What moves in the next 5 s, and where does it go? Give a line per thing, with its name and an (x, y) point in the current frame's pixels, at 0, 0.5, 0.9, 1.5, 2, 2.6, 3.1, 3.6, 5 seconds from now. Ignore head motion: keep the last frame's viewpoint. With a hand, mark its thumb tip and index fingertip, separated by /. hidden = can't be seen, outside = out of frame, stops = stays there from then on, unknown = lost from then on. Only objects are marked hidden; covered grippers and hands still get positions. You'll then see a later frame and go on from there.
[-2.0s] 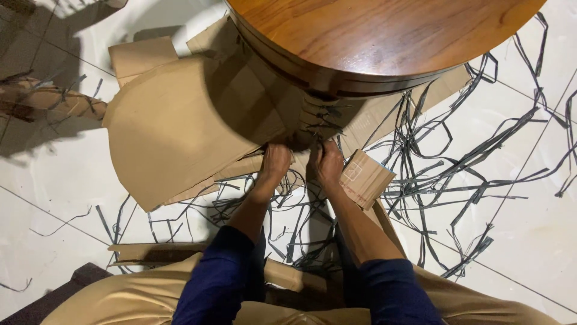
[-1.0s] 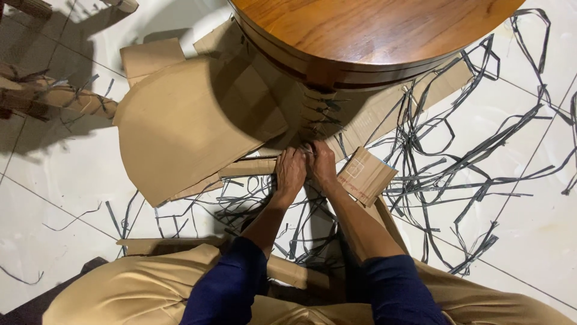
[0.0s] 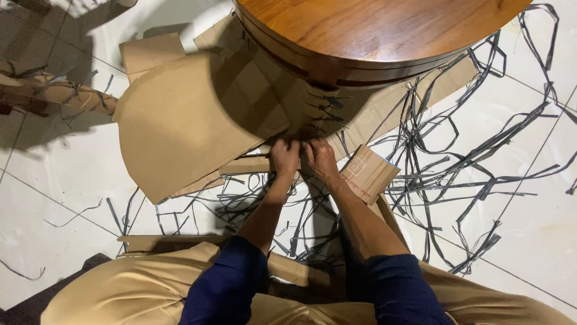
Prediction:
black twine tie: (301, 142) (296, 142) (309, 139) (308, 142) (306, 142) (313, 141) (312, 144) (309, 142) (306, 143)
left hand: (295, 141)/(292, 143) (279, 136)/(276, 136) (305, 141)/(292, 150) (302, 143)/(301, 148) (283, 135)/(285, 136) (294, 143)/(293, 144) (301, 144)/(294, 149) (297, 145)/(293, 152) (301, 148)/(296, 151)
right hand: (305, 145)/(307, 148) (306, 143)/(309, 144) (312, 143)/(313, 145) (316, 140)/(315, 141) (329, 140)/(327, 138) (333, 133)/(329, 130) (322, 143)/(318, 143) (318, 143)/(316, 145) (311, 144)/(311, 147)

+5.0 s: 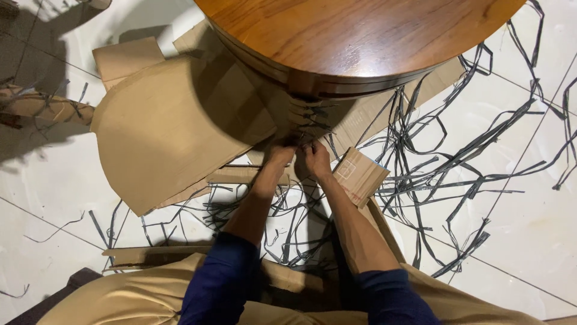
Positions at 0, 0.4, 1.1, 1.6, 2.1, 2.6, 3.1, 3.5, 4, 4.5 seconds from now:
wooden chair with round seat: (353, 32) (353, 32) (353, 32) (353, 32) (353, 32) (353, 32) (353, 32) (353, 32) outside outside
left hand: (295, 149)/(291, 152) (291, 147)/(287, 150) (293, 148)/(288, 152) (297, 151)/(291, 156) (294, 153)/(292, 157) (286, 148)/(289, 151) (291, 150)/(288, 156) (280, 145)/(274, 142) outside outside
right hand: (306, 145)/(306, 147) (306, 146)/(308, 150) (306, 146)/(308, 147) (305, 147)/(309, 148) (301, 150)/(304, 148) (301, 149)/(305, 151) (306, 144)/(306, 145) (334, 132)/(332, 131) outside outside

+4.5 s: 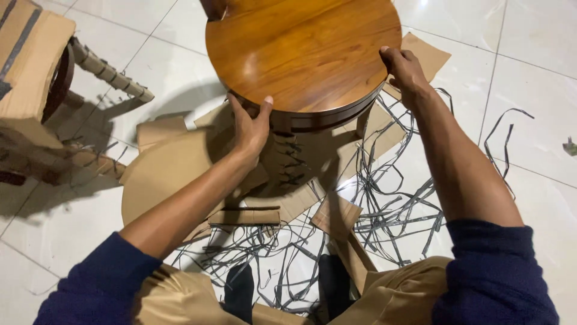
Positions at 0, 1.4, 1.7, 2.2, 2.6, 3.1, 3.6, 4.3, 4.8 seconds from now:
wooden chair with round seat: (304, 52) (301, 66) (302, 66) (304, 50) (283, 61) (280, 87) (283, 101) stops
bunch of black plastic twine: (392, 199) (392, 199) (392, 199) (392, 199) (392, 199) (392, 199) (372, 199) (413, 228) (383, 198)
left hand: (269, 99)/(229, 94) (244, 98)/(216, 95) (263, 112)/(226, 111) (250, 85)/(220, 79) (213, 89)/(189, 74) (215, 96)/(197, 80) (285, 134)/(272, 96) (283, 140)/(276, 99) (262, 141)/(268, 107)
right hand: (384, 48)/(384, 56) (380, 91)/(387, 99) (391, 69)/(390, 80) (382, 66)/(381, 83) (348, 96)/(362, 104) (366, 127)/(374, 122) (345, 190)/(346, 173) (381, 252)/(392, 255) (344, 233)/(352, 234)

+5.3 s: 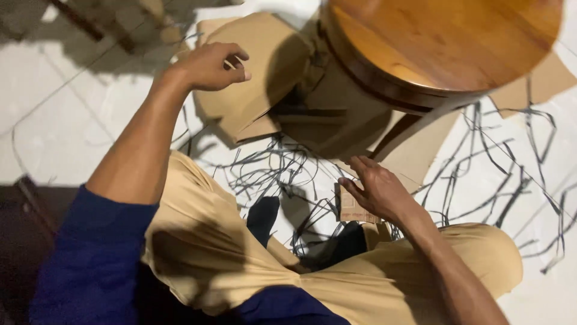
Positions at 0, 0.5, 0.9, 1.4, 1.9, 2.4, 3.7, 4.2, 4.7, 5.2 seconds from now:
rounded cardboard sheet: (252, 72) (252, 72) (240, 64) (223, 78) (233, 92) stops
long folded cardboard strip: hidden hidden (172, 172) (172, 172) (172, 172) (182, 173) (460, 121) (440, 123) (439, 119) (437, 119)
left hand: (246, 73)/(243, 55) (226, 94)/(216, 80) (228, 131)/(228, 112) (184, 121)/(194, 125) (187, 154)/(190, 165) (206, 181)/(197, 179) (401, 103)/(407, 97) (408, 103)/(394, 81) (398, 84)/(378, 68) (398, 88)/(379, 71)
right hand: (342, 180)/(348, 163) (318, 200)/(315, 172) (336, 225)/(348, 201) (328, 191)/(336, 179) (329, 189)/(339, 177) (322, 196)/(326, 177) (386, 123)/(405, 105) (376, 126)/(405, 113) (400, 116)/(418, 115) (412, 115)/(419, 118)

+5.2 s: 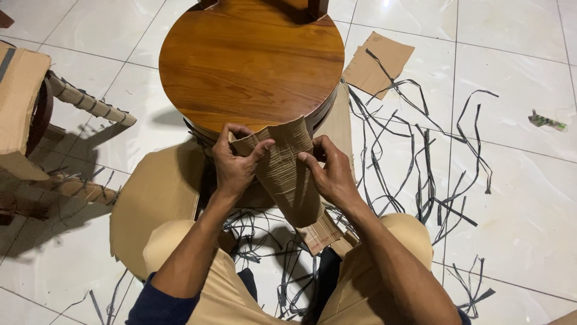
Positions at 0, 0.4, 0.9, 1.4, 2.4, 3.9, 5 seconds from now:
long folded cardboard strip: (288, 172) (286, 172) (288, 173) (288, 173) (288, 169) (306, 154) (303, 162)
left hand: (272, 141)/(251, 135) (272, 139)/(250, 134) (274, 140)/(253, 135) (275, 139)/(254, 136) (277, 143)/(255, 128) (290, 161)/(284, 163) (293, 166)/(290, 171)
right hand: (298, 154)/(306, 152) (302, 153)/(306, 151) (301, 153)/(307, 151) (301, 154)/(306, 152) (304, 152)/(309, 150) (322, 140)/(327, 136) (290, 147)/(299, 135)

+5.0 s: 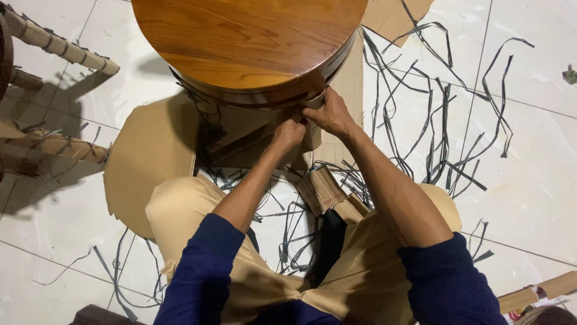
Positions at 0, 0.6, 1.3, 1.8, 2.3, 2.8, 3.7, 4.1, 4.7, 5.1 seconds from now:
long folded cardboard strip: (311, 126) (308, 128) (290, 130) (306, 126) stops
black twine strand: hidden hidden hidden hidden hidden hidden (201, 163) (234, 155) (296, 191) (279, 170)
left hand: (299, 128)/(296, 133) (292, 130)/(290, 134) (288, 138)/(274, 125) (129, 225)/(124, 215) (196, 282)/(191, 268) (208, 255)/(208, 241) (190, 176)/(193, 168) (212, 179)/(216, 173) (274, 206)/(282, 202) (240, 166)/(247, 159)
right hand: (298, 111)/(308, 96) (302, 104)/(308, 92) (281, 101)/(288, 90) (314, 145)/(319, 129) (303, 211)/(308, 185) (299, 209)/(305, 187) (290, 211)/(295, 192) (293, 205)/(295, 186) (303, 193)/(301, 183) (310, 185)/(314, 193)

